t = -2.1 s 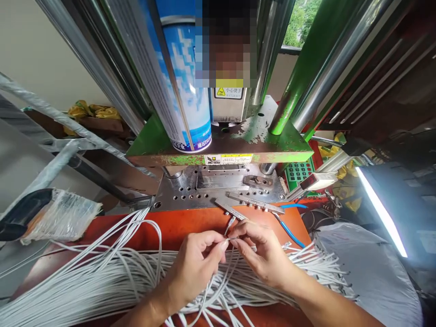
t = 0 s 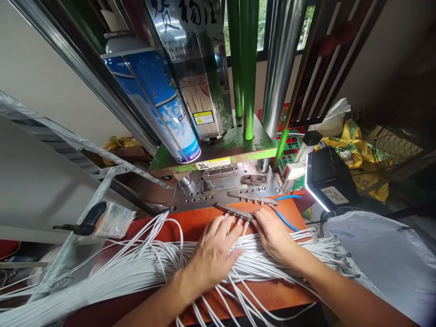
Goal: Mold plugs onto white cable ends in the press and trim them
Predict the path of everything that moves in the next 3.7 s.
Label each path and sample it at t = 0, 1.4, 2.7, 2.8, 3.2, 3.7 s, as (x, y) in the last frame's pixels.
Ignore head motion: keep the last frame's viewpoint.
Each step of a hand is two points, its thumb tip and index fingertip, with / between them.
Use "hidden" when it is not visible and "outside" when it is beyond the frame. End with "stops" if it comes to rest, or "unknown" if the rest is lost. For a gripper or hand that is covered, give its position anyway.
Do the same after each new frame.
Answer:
bunch of four white cables: (230, 234) (216, 190) (219, 199) (220, 199) (220, 197) (224, 211)
left hand: (242, 245)/(243, 228) (204, 198)/(206, 194) (215, 176)/(213, 177) (213, 179)/(214, 179) (212, 177)/(213, 178) (218, 186)/(222, 176)
right hand: (255, 220)/(254, 227) (233, 163)/(233, 161) (226, 178)/(224, 177) (227, 177)/(225, 177) (224, 177)/(221, 173) (226, 185)/(219, 173)

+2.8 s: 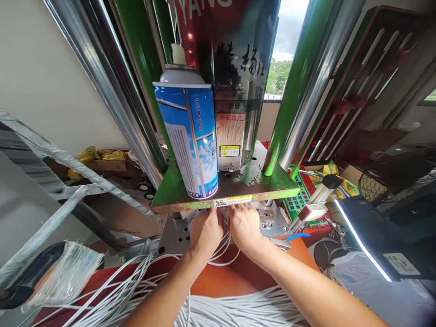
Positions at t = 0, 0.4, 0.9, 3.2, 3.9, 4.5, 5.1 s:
bunch of four white cables: (224, 239) (225, 237) (231, 258) (225, 232) stops
bunch of four white cables: hidden hidden hidden hidden hidden (225, 318) outside
left hand: (217, 212)/(216, 212) (216, 210)/(216, 210) (224, 222)/(229, 209) outside outside outside outside
right hand: (232, 211)/(229, 210) (231, 211)/(227, 206) (233, 221)/(225, 205) outside outside/(289, 308) (228, 314)/(244, 326) outside

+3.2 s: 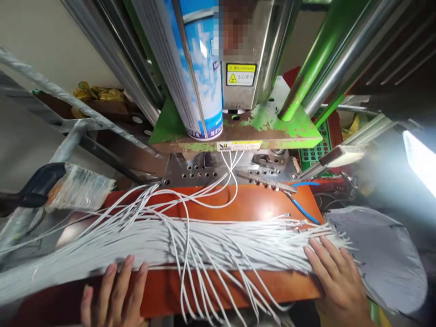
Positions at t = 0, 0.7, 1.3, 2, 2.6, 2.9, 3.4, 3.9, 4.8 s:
metal cable jig bar: (266, 182) (266, 182) (266, 182) (266, 182) (266, 182) (266, 182) (266, 182) (260, 189) (258, 191)
bunch of four white cables: hidden hidden (225, 235) (261, 257) (246, 273) (261, 241) (269, 222) (254, 212) (257, 209)
left hand: (141, 291)/(143, 266) (142, 297)/(148, 273) (143, 320)/(150, 286) (231, 272)/(247, 252) (263, 283)/(259, 302) (278, 248)/(274, 253) (280, 217)/(273, 228) (270, 206)/(260, 211) (272, 200)/(260, 206)
right hand: (323, 276)/(309, 252) (291, 266)/(285, 236) (228, 232)/(241, 241) (309, 284)/(314, 281) (341, 326)/outside (299, 237)/(300, 243) (289, 195)/(268, 189) (285, 202)/(279, 205) (281, 204)/(272, 202)

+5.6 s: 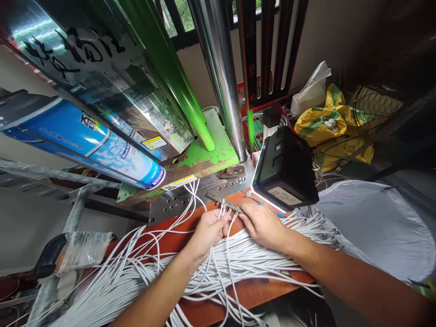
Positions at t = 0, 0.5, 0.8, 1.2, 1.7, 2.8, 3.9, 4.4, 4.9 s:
bunch of four white cables: (223, 223) (223, 225) (222, 228) (222, 228) (222, 231) (221, 228) (225, 233) stops
left hand: (233, 213)/(229, 222) (234, 216)/(230, 224) (220, 206)/(219, 212) (224, 210)/(220, 216) (225, 212)/(222, 218) (219, 207)/(213, 220) (197, 180)/(203, 183) (194, 178)/(202, 182) (183, 175)/(192, 180)
right hand: (242, 215)/(236, 212) (242, 216)/(238, 217) (242, 212)/(240, 214) (241, 213)/(240, 215) (241, 216)/(242, 220) (239, 217)/(238, 222) (222, 187)/(220, 179) unknown

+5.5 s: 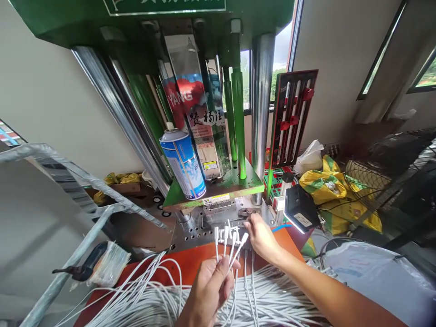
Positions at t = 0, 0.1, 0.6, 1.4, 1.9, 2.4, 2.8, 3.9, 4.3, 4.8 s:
bunch of four white cables: (228, 253) (228, 253) (237, 256) (245, 284) (250, 296) (251, 291) (252, 291) (252, 295) stops
white plastic runner scrap: (228, 232) (229, 231) (243, 238) hidden hidden hidden hidden hidden hidden hidden
left hand: (230, 254)/(235, 269) (230, 256)/(234, 272) (238, 261)/(239, 281) (231, 269)/(240, 262) (233, 281)/(240, 271) (236, 284)/(243, 272) (235, 282)/(243, 272) (236, 282)/(246, 272) stops
right hand: (247, 222)/(247, 227) (246, 227)/(247, 231) (247, 219)/(244, 242) (343, 262)/(336, 257) (269, 262)/(266, 274) (268, 284)/(265, 274) (270, 286)/(267, 267) (266, 293)/(265, 300) (265, 290)/(265, 300) (269, 287)/(264, 296)

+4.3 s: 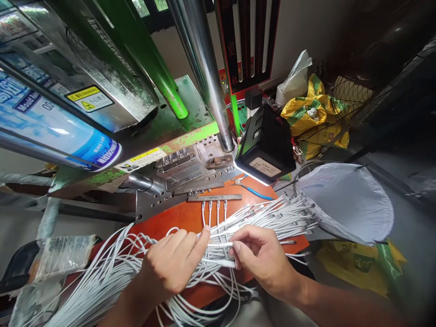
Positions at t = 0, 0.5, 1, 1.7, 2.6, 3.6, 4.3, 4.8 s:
bunch of four white cables: (217, 249) (218, 249) (218, 249) (219, 250) (221, 258) (215, 239) (189, 241) hidden
left hand: (199, 245)/(209, 230) (200, 246)/(209, 232) (195, 245)/(205, 233) (200, 245)/(209, 234) (199, 252)/(209, 241) (210, 236)/(215, 250) (186, 228)/(193, 247) unknown
right hand: (230, 245)/(231, 251) (232, 243)/(231, 247) (231, 261)/(228, 272) (240, 237)/(234, 243) (238, 247)/(234, 246) (239, 229)/(233, 244) (236, 242)/(231, 258) unknown

